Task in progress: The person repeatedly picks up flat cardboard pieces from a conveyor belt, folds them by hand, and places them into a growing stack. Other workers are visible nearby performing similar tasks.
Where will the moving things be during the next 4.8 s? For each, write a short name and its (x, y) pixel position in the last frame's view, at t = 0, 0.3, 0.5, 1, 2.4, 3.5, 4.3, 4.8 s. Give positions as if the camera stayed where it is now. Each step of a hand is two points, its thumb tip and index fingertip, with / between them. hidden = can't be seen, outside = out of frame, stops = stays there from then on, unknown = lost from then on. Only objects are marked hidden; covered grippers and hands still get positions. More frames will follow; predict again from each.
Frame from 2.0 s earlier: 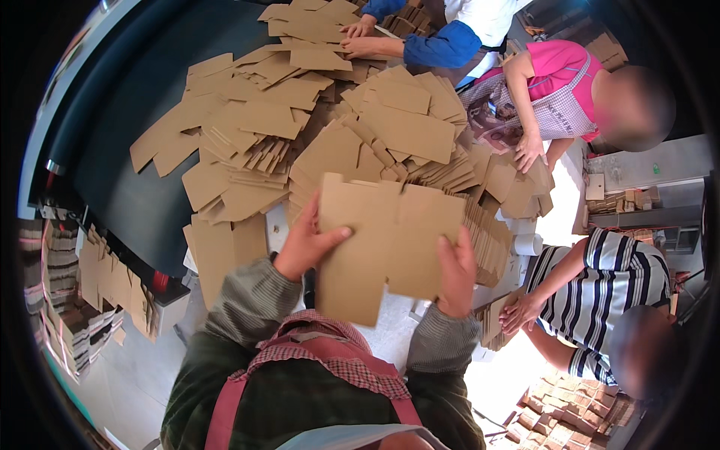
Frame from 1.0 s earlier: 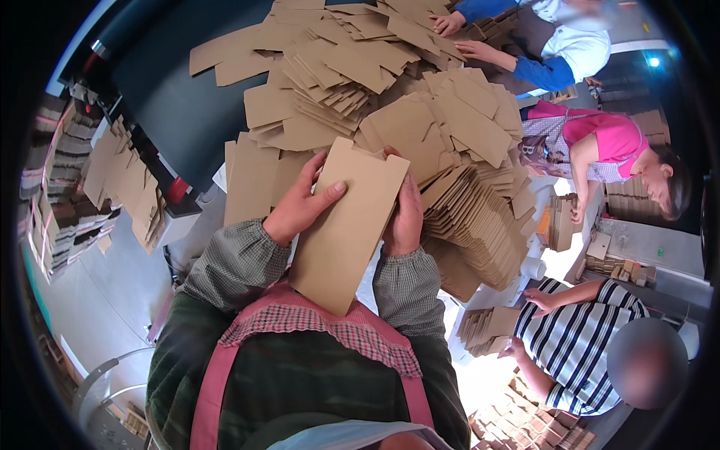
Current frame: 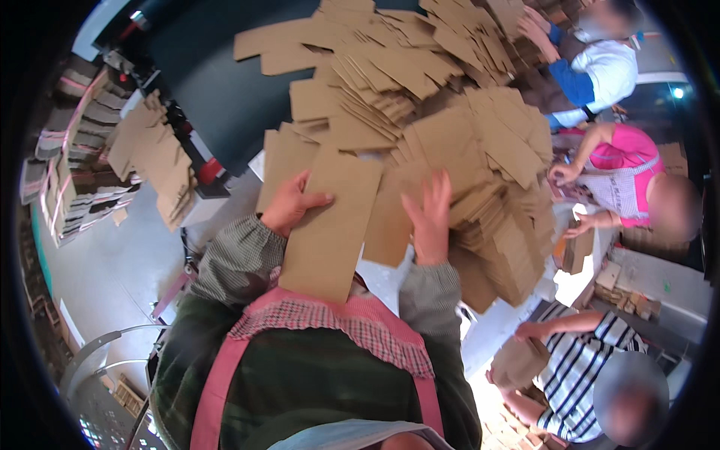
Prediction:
brown die-cut cardboard blank: (343, 223) (294, 186) (279, 202) (297, 190) (294, 177) stops
brown die-cut cardboard blank: hidden hidden hidden hidden (460, 209) (404, 202) (352, 215) (357, 234)
left hand: (335, 197)/(337, 173) (273, 176)/(265, 165) (262, 185)/(252, 175) (275, 180)/(270, 171) (455, 235)/(461, 201) (356, 262)/(386, 254) (334, 213)/(333, 172) (341, 217)/(337, 170)
right hand: (404, 196)/(424, 170) (329, 197)/(335, 184) (312, 207)/(318, 201) (329, 199)/(334, 195) (468, 216)/(486, 198) (443, 257)/(448, 218) (412, 191)/(411, 180) (415, 190)/(397, 182)

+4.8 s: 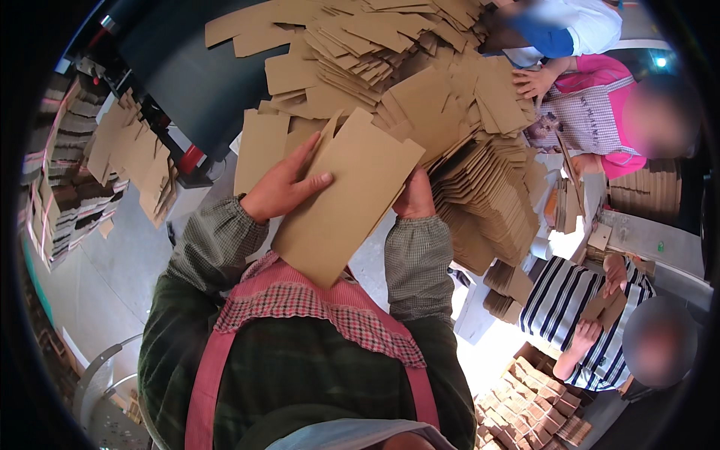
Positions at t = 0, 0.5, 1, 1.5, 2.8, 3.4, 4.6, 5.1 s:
brown die-cut cardboard blank: (347, 197) (396, 45) (469, 6) hidden hidden hidden hidden hidden
brown die-cut cardboard blank: hidden hidden hidden (440, 169) (421, 152) (461, 206) (363, 198) (354, 164)
left hand: (328, 180)/(319, 135) (270, 79)/(282, 77) (283, 145)/(287, 142) (435, 195)/(436, 161) (377, 140)/(388, 133) (427, 260)/(456, 254) (346, 177)/(341, 141) (329, 142)/(341, 125)
right hand: (401, 147)/(381, 142) (454, 67)/(456, 64) (474, 28)/(471, 30) (474, 159)/(481, 146) (482, 177)/(498, 169) (460, 246)/(475, 231) (435, 158)/(410, 149) (428, 155)/(418, 137)

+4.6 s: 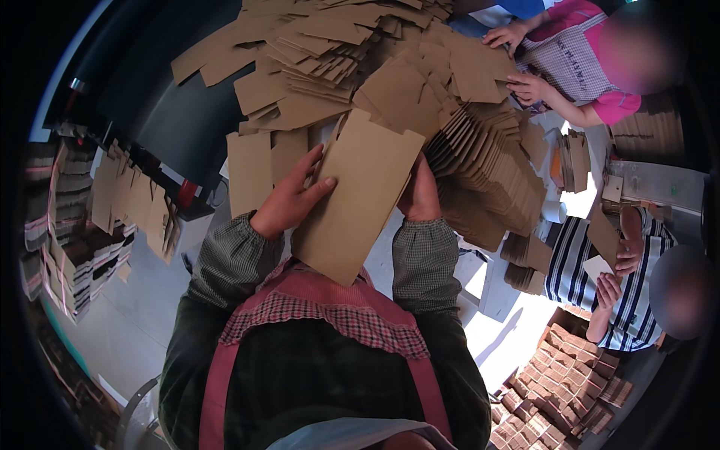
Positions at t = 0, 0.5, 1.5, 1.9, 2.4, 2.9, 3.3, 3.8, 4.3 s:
brown die-cut cardboard blank: (358, 197) (340, 165) outside hidden hidden hidden hidden hidden hidden
brown die-cut cardboard blank: hidden hidden hidden hidden hidden (429, 143) (434, 121) (483, 177) (414, 178)
left hand: (330, 181)/(320, 147) (302, 152)/(315, 131) (286, 163)/(291, 162) (309, 166)/(312, 165) (395, 141)/(396, 138) (436, 139)/(435, 134) (402, 109)/(399, 106) (448, 238)/(469, 224) (372, 190)/(369, 176)
right hand: (418, 143)/(391, 139) (408, 142)/(396, 125) outside (493, 14)/(488, 12) (481, 148)/(484, 136) (452, 148)/(453, 130) (462, 161)/(467, 148) (484, 215)/(490, 193) (467, 188)/(475, 176)

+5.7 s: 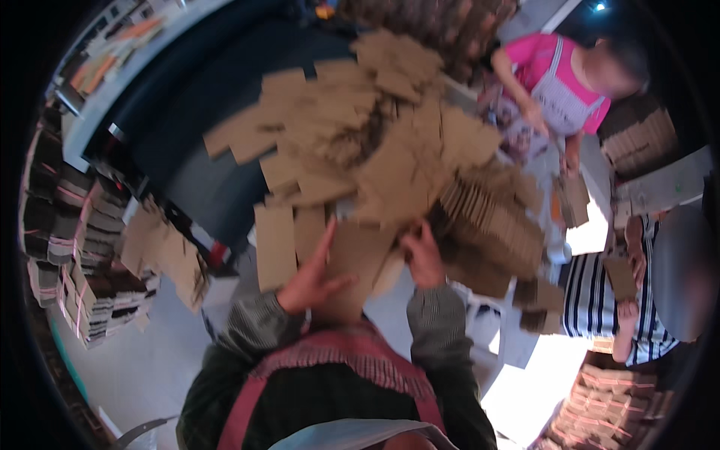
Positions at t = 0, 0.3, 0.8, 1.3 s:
brown die-cut cardboard blank: (358, 264) (363, 240) (345, 247) (338, 270)
left hand: (352, 279)/(330, 218) (360, 294)/(366, 242) (340, 292)/(313, 213) (319, 249)/(303, 205)
right hand: (400, 238)/(405, 219) (380, 229)/(394, 217) (368, 237)/(380, 208) (374, 210)/(363, 201)

